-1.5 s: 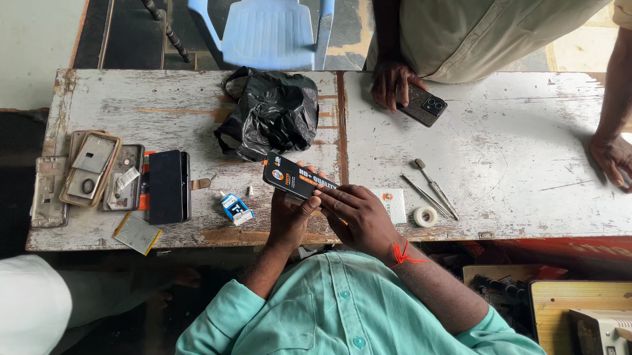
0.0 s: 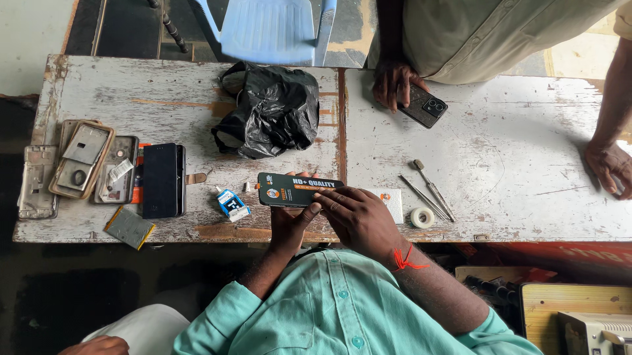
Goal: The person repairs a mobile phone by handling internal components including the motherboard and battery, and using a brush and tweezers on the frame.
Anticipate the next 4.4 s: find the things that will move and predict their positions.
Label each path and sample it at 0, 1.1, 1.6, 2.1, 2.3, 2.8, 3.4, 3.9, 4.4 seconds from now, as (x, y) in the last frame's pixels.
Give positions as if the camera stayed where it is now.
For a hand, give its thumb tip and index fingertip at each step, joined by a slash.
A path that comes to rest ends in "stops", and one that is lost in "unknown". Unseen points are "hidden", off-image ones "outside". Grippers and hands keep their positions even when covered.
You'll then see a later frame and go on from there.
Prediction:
phone screen and frame assembly: (300, 190) (302, 185) (313, 187) (311, 192) (316, 201) (315, 197) (312, 196) (319, 205) (340, 203)
left hand: (317, 206)/(297, 174) (279, 193)/(286, 178) (295, 198)/(299, 193) (292, 193)/(298, 191) (276, 195)/(288, 185) (284, 204)/(281, 195) (289, 205)/(284, 195) (295, 207)/(296, 197) (217, 184)/(195, 174)
right hand: (327, 217)/(317, 194) (333, 201)/(330, 188) (339, 190)/(328, 189) (339, 192)/(327, 189) (341, 195)/(332, 198) (358, 176)/(349, 167) (352, 183)/(348, 173) (360, 198)/(351, 194) (378, 202)/(370, 201)

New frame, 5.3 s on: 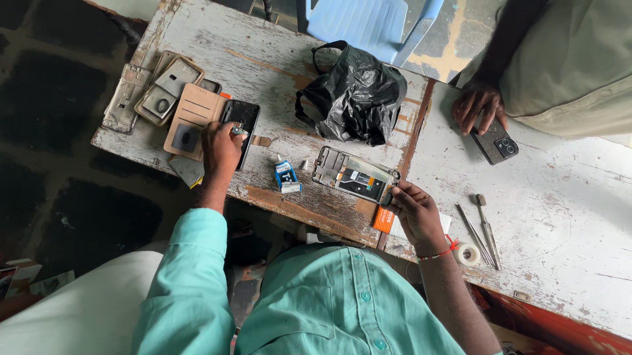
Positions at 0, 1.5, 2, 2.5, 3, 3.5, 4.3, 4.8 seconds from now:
phone screen and frame assembly: (355, 177) (357, 208) (358, 212) (360, 207) (361, 207) (361, 208) (365, 209) (362, 215)
small green charging circuit board: (237, 129) (384, 174) (376, 179) (377, 173) (378, 174) (378, 177) (379, 175) (375, 181)
left hand: (242, 136)/(232, 128) (353, 190)/(362, 156) (358, 195)/(371, 164) (362, 187)/(373, 158) (361, 187)/(374, 161) (365, 189)/(379, 166) (365, 189)/(375, 160) (361, 177)/(368, 169)
right hand: (398, 190)/(391, 187) (393, 179)/(394, 171) (384, 181)/(386, 172) (387, 173)/(384, 170) (388, 176)/(385, 167) (385, 176)/(386, 167) (389, 181)/(392, 171) (385, 190)/(388, 176)

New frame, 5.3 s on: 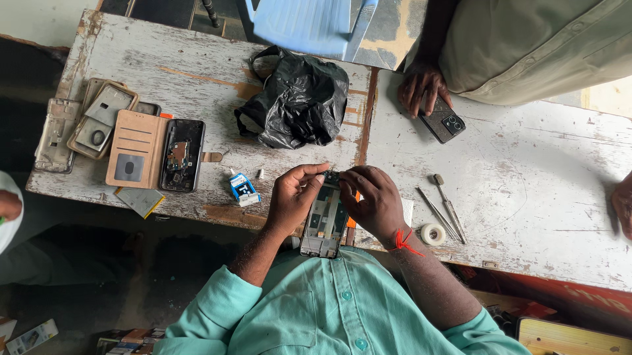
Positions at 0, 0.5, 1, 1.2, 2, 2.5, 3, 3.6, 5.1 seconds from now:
phone screen and frame assembly: (326, 215) (326, 215) (327, 215) (328, 215) (335, 185) (331, 190) (326, 195) (323, 198) (335, 203)
small green charging circuit board: (333, 177) (333, 180) (332, 179) (331, 178) (340, 147) (336, 154) (336, 160) hidden (346, 175)
left hand: (322, 178)/(327, 169) (326, 178)/(325, 172) (323, 177)/(327, 172) (321, 177)/(329, 170) (329, 148)/(332, 140) (327, 157)/(330, 151) (326, 160)/(332, 154) (326, 166)/(331, 160) (330, 183)/(332, 169)
right hand: (343, 186)/(342, 174) (342, 185)/(341, 173) (342, 188)/(337, 180) (338, 186)/(335, 177) (336, 159)/(343, 156) (336, 161)/(343, 152) (333, 166)/(337, 158) (332, 171)/(342, 154) (348, 193)/(359, 167)

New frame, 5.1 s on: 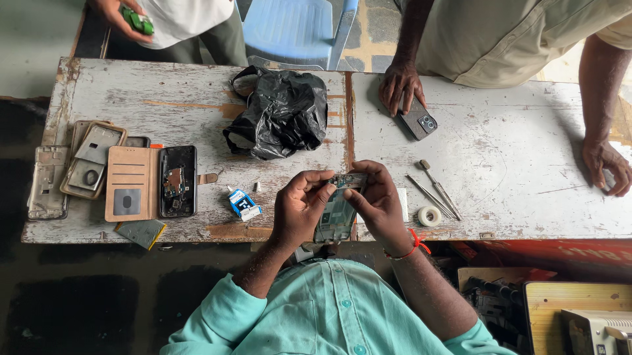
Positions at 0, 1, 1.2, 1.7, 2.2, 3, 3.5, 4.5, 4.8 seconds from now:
phone screen and frame assembly: (339, 207) (341, 212) (342, 209) (341, 202) (342, 205) (342, 199) (317, 188) (316, 201) (321, 200)
small green charging circuit board: (345, 179) (348, 181) (347, 185) (353, 191) (361, 194) (368, 172) (356, 205) hidden hidden
left hand: (331, 189)/(331, 176) (340, 193)/(334, 177) (341, 195)/(335, 180) (346, 201)/(340, 187) (349, 204)/(346, 191) (329, 182)/(314, 150) (305, 187)/(292, 168) (330, 196)/(301, 173) (334, 197)/(304, 171)
right hand: (349, 196)/(355, 170) (353, 197)/(351, 188) (353, 202)/(350, 191) (357, 200)/(371, 177) (357, 201)/(372, 180) (371, 181)/(367, 173) (350, 216)/(356, 190) (343, 199)/(341, 188) (346, 194)/(343, 190)

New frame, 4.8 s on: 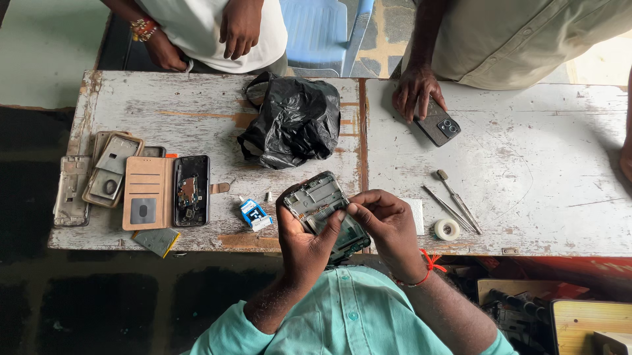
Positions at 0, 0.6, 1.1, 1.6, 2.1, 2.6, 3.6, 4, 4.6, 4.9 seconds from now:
phone screen and frame assembly: (327, 216) (331, 212) (331, 193) (317, 206) (303, 203) (319, 201) (331, 204) (334, 200) (335, 201) (340, 197)
small green charging circuit board: hidden hidden (355, 225) (347, 218) (341, 212) (350, 202) (359, 199) (362, 195) (363, 196) (368, 192)
flat white and orange box: (393, 216) (393, 216) (393, 216) (393, 216) (384, 219) (340, 211) (343, 216) stops
left hand: (339, 214)/(309, 187) (343, 207)/(315, 178) (333, 212)/(318, 185) (332, 210)/(319, 193) (310, 212)/(302, 198) (325, 207)/(323, 201) (331, 223)/(335, 205) (332, 222)/(333, 207) (334, 219)/(335, 209) (338, 215)/(338, 213)
right hand: (353, 210)/(350, 205) (360, 194)/(352, 188) (366, 211)/(357, 196) (356, 211)/(357, 204) (382, 242)/(376, 213) (352, 210)/(350, 201) (352, 215)/(351, 213) (355, 214)/(356, 214) (356, 225)/(354, 213) (356, 220)/(355, 212)

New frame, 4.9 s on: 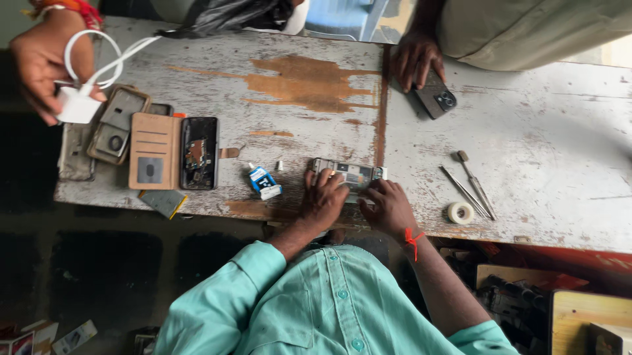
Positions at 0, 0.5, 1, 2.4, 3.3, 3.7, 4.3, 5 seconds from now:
phone screen and frame assembly: (348, 177) (348, 189) (348, 189) (348, 189) (348, 189) (347, 191) (354, 190) (355, 189)
small green charging circuit board: (378, 176) (373, 194) (373, 194) (373, 194) (373, 194) (375, 196) (380, 192) (383, 192)
motherboard with copper shield: (196, 152) (196, 152) (197, 158) (304, 190) (319, 180) (322, 187) (326, 189) (329, 191)
left hand: (343, 195)/(342, 194) (231, 181)/(221, 169) (218, 166)/(190, 154) (306, 192)/(298, 180) (318, 181)/(309, 174) (315, 196)/(307, 184) (323, 201)/(310, 189) (342, 203)/(315, 190)
right hand: (362, 202)/(362, 194) (310, 201)/(306, 195) (290, 207)/(285, 190) (323, 177)/(315, 164) (329, 164)/(317, 160) (324, 166)/(316, 164) (326, 165)/(319, 164) (329, 165)/(324, 163)

